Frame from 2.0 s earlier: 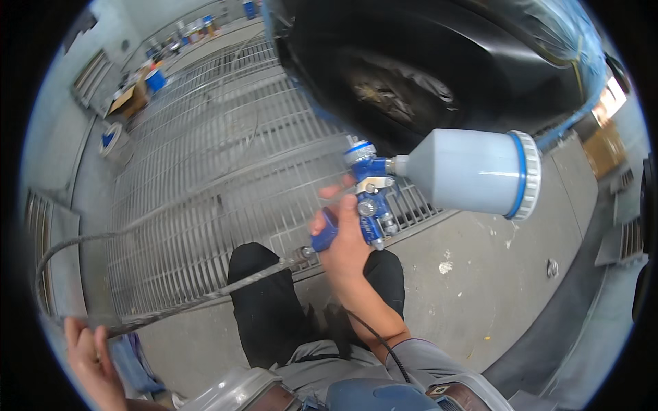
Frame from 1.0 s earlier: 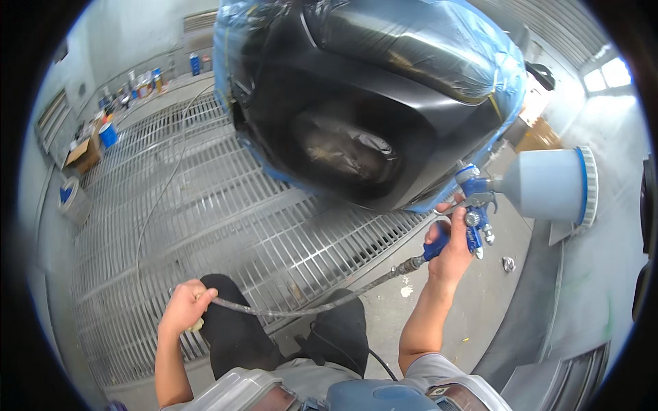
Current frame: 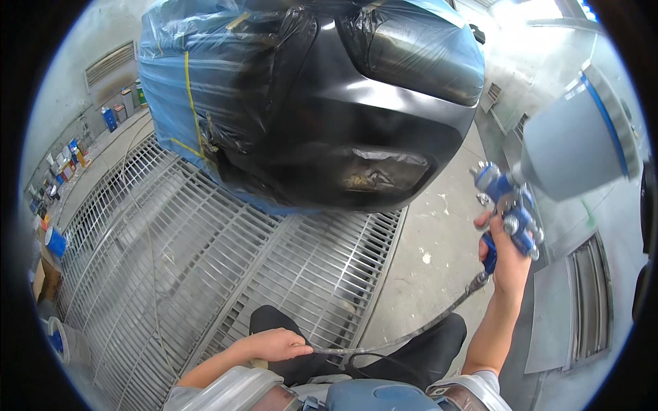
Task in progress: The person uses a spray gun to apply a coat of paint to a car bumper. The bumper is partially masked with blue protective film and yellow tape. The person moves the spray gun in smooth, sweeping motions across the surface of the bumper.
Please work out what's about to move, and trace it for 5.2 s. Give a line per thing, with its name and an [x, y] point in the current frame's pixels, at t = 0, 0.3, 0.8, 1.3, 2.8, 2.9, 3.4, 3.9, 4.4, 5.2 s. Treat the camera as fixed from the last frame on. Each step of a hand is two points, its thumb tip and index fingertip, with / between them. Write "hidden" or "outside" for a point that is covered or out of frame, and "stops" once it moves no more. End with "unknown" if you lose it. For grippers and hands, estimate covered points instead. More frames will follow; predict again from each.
blue spray gun with gray paint cup: [529, 180] [512, 128] [537, 112] [524, 108] [478, 78] [458, 50] [513, 101] [511, 93] [425, 7] [443, 35]
gray air hose: [375, 347] [393, 341] [456, 326] [499, 298] [470, 329] [460, 329] [478, 336] [470, 327] [453, 319] [434, 341]
small yellow cloth: [259, 364] [287, 373] [348, 385] [422, 366] hidden hidden hidden [336, 379] [315, 397] [296, 381]
left hand: [311, 351]/[294, 355] [309, 354]/[294, 360] [380, 359]/[372, 359] [444, 338]/[436, 338] [401, 370]/[387, 370] [393, 375]/[377, 374] [399, 372]/[385, 372] [381, 355]/[367, 359] [360, 376]/[346, 376] [350, 364]/[333, 363]
right hand: [491, 217]/[489, 209] [492, 170]/[486, 168] [534, 132]/[533, 142] [525, 127]/[523, 129] [475, 96]/[475, 104] [449, 70]/[443, 76] [513, 119]/[512, 128] [504, 112]/[504, 120] outside [443, 62]/[449, 78]

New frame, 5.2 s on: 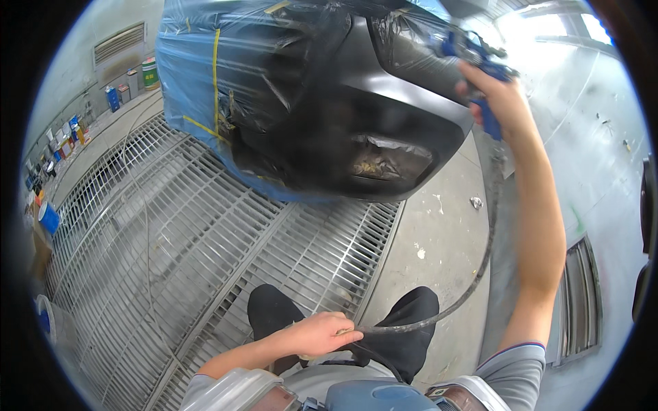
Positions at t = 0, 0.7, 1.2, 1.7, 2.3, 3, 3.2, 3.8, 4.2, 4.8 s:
blue spray gun with gray paint cup: [465, 43] [299, 77] [520, 167] [295, 132] [481, 198] [447, 189] [471, 218] [479, 192] [436, 211] [383, 203]
gray air hose: [442, 314] [364, 309] [387, 315] [339, 308] [358, 302] [358, 300] [370, 308] [407, 297] [391, 320] [359, 305]
small yellow cloth: [306, 357] [294, 348] [289, 342] [276, 346] [283, 327] [291, 306] [296, 305] [315, 304] [329, 302] [300, 304]
left hand: [363, 338]/[344, 339] [337, 321]/[321, 328] [330, 318]/[318, 325] [312, 317]/[295, 326] [307, 296]/[293, 302] [335, 311]/[323, 310] [338, 313]/[325, 312] [377, 306]/[366, 306] [367, 316]/[353, 317] [343, 305]/[329, 307]
right hand: [464, 64]/[466, 77] [312, 126]/[317, 121] [493, 183]/[487, 191] [309, 177]/[309, 165] [450, 213]/[445, 217] [420, 207]/[416, 211] [447, 225]/[442, 226] [458, 218]/[467, 210] [422, 234]/[420, 239] [366, 235]/[366, 232]

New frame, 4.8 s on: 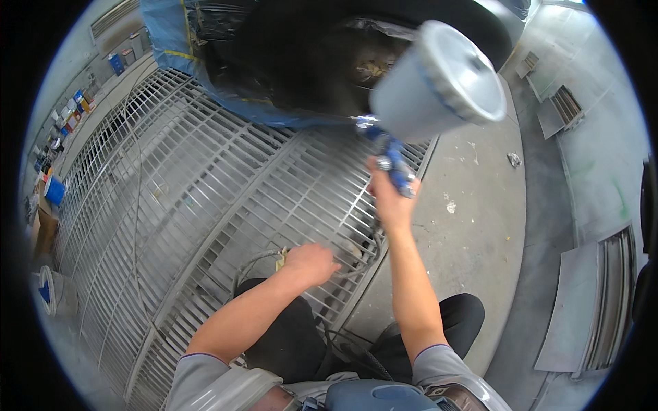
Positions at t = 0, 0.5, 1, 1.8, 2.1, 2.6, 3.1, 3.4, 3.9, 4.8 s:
blue spray gun with gray paint cup: [399, 115] [472, 148] [314, 137] [306, 147] [399, 153] [472, 186] [443, 175] [437, 172] [353, 130] [274, 133]
gray air hose: [362, 267] [371, 277] [339, 267] [237, 270] [248, 270] [362, 259] [373, 264] [357, 275] [261, 271] [231, 245]
small yellow cloth: [282, 259] [282, 260] [269, 263] [261, 263] [270, 262] [278, 242] [294, 285] [279, 295] [189, 254] [181, 239]
left hand: [340, 266]/[322, 266] [338, 269]/[321, 270] [330, 271]/[311, 271] [325, 266]/[305, 269] [337, 266]/[316, 269] [338, 237]/[318, 242] [354, 265]/[328, 272] [340, 287]/[317, 292] [245, 279]/[228, 270] [209, 266]/[205, 256]
right hand: [372, 162]/[374, 159] [437, 169]/[431, 177] [315, 173]/[321, 159] [305, 179]/[307, 168] [380, 184]/[380, 189] [448, 193]/[439, 192] [422, 185]/[416, 179] [414, 185]/[408, 180] [314, 155]/[316, 147] [241, 158]/[242, 163]

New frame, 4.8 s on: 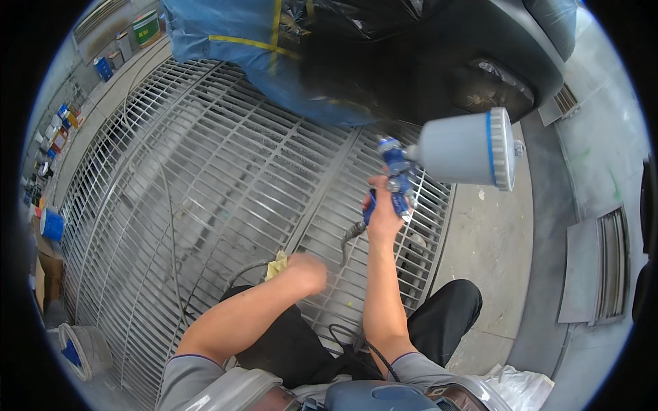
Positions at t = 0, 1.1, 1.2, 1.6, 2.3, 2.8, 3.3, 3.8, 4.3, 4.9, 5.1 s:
blue spray gun with gray paint cup: [422, 156] [411, 167] [433, 197] [387, 114] [381, 54] hidden hidden outside [466, 70] [582, 178] [579, 165]
gray air hose: [343, 262] [282, 227] [289, 237] [341, 251] [380, 284] [459, 279] [482, 280] [448, 287] [406, 275] [427, 242] [435, 251]
small yellow cloth: [276, 267] [243, 283] [249, 282] [267, 280] [306, 257] hidden hidden hidden [327, 254] [381, 268] [397, 272]
left hand: [325, 289]/[310, 279] [309, 288]/[290, 281] [314, 293]/[296, 286] [324, 298]/[310, 291] [362, 281]/[349, 274] [395, 279]/[382, 273] [400, 298]/[403, 284] [399, 286]/[396, 279] [378, 278]/[358, 277] [399, 251]/[382, 257] [412, 264]/[398, 271]
right hand: [383, 179]/[379, 182] [369, 169]/[367, 171] [396, 192]/[391, 194] [357, 152]/[362, 151] [373, 116]/[386, 111] [544, 23]/[552, 39] unknown

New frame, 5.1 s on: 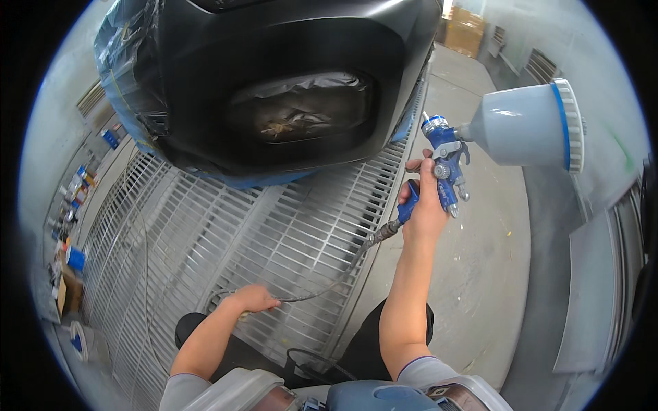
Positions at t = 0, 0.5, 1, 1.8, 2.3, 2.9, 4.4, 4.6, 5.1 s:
blue spray gun with gray paint cup: [471, 136] [508, 136] [508, 123] [442, 75] [451, 100] [464, 105] [459, 104] [458, 104] [450, 106]
gray air hose: [319, 293] [334, 292] [368, 286] [336, 243] [370, 216] [385, 219] [376, 229] [378, 227] [379, 222]
small yellow cloth: [239, 307] [274, 321] [290, 296] [349, 280] [333, 277] [336, 279] stops
left hand: [279, 304]/[269, 309] [289, 324]/[275, 327] [326, 316]/[317, 311] [364, 264]/[366, 260] [326, 281]/[325, 280] [341, 283]/[332, 282] stops
right hand: [428, 159]/[424, 151] [479, 150]/[471, 145] [477, 145]/[473, 139] [406, 113]/[406, 107] [420, 127]/[417, 121] [436, 130]/[431, 124] [433, 129]/[427, 123] [430, 131]/[427, 125] [423, 134]/[419, 128]

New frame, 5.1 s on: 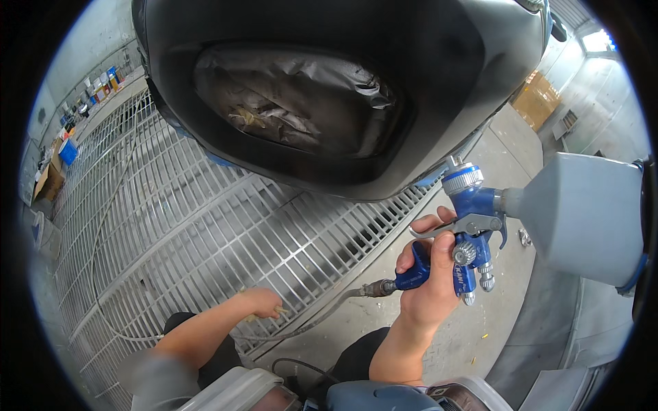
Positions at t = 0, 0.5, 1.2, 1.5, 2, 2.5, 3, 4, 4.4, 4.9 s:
blue spray gun with gray paint cup: [512, 206] [511, 206] [510, 208] [517, 214] [522, 215] [521, 215] [524, 217] [546, 228] [559, 239] [551, 233]
gray air hose: [298, 331] [296, 331] [295, 330] [298, 328] [299, 329] [298, 328] [302, 330] [288, 323] [291, 311] [300, 319]
left hand: [278, 320]/[275, 309] [280, 320]/[276, 311] [279, 320]/[277, 310] [279, 320]/[276, 310] [279, 320]/[277, 311] [278, 321]/[276, 312] [277, 323]/[273, 314] [265, 328]/[275, 322] [270, 322]/[267, 312] [272, 334]/[282, 326]
right hand: [444, 231]/[444, 211] [441, 234]/[441, 210] [443, 237]/[439, 209] [447, 238]/[447, 215] [452, 237]/[454, 215] [451, 236]/[453, 213] [457, 239]/[452, 212] [486, 242]/[482, 219] [514, 244]/[510, 228] [520, 239]/[513, 228]

